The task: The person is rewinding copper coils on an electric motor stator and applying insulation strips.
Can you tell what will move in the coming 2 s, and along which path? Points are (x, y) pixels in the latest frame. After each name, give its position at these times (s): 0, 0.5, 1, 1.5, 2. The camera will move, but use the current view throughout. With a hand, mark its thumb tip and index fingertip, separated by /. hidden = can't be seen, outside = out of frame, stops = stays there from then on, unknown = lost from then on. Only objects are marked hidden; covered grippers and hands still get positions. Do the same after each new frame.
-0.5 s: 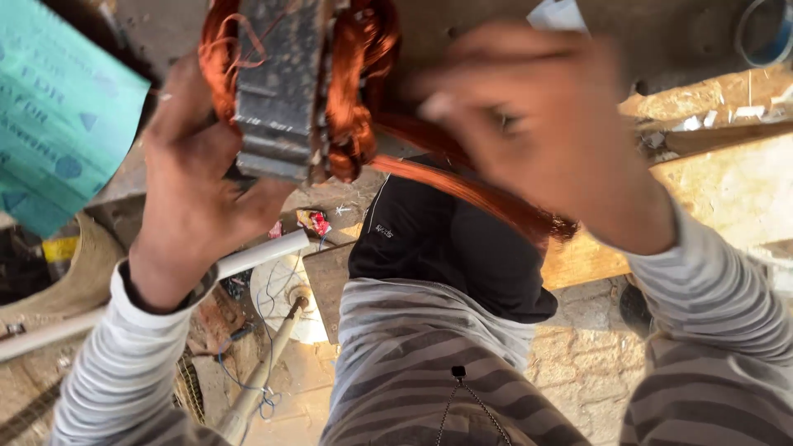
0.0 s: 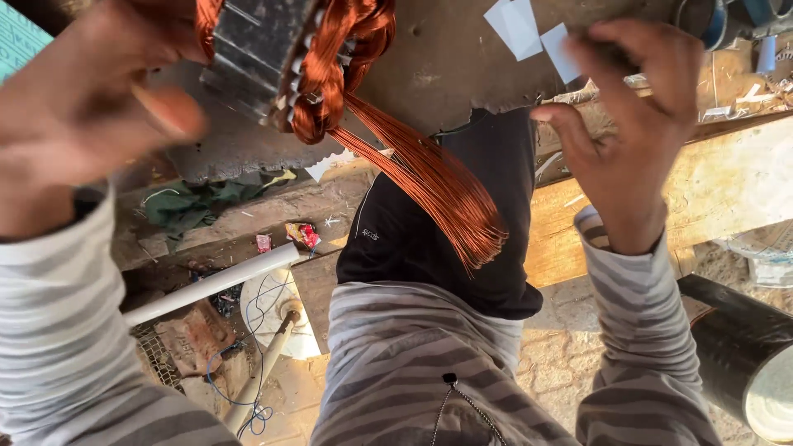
motor stator with copper coils: (279, 56) (278, 69) (249, 95) (253, 106) (260, 108)
pale blue insulation strip: (563, 53) (559, 80) (443, 119) (367, 132) hidden
left hand: (171, 97)/(125, 77) (272, 46)/(278, 13) (267, 145)/(207, 59) (275, 148)/(223, 83) (292, 166)/(231, 85)
right hand: (529, 108)/(578, 44) (563, 92)/(567, 68) (455, 117)/(455, 102) (353, 117)/(346, 108) (359, 121)/(346, 116)

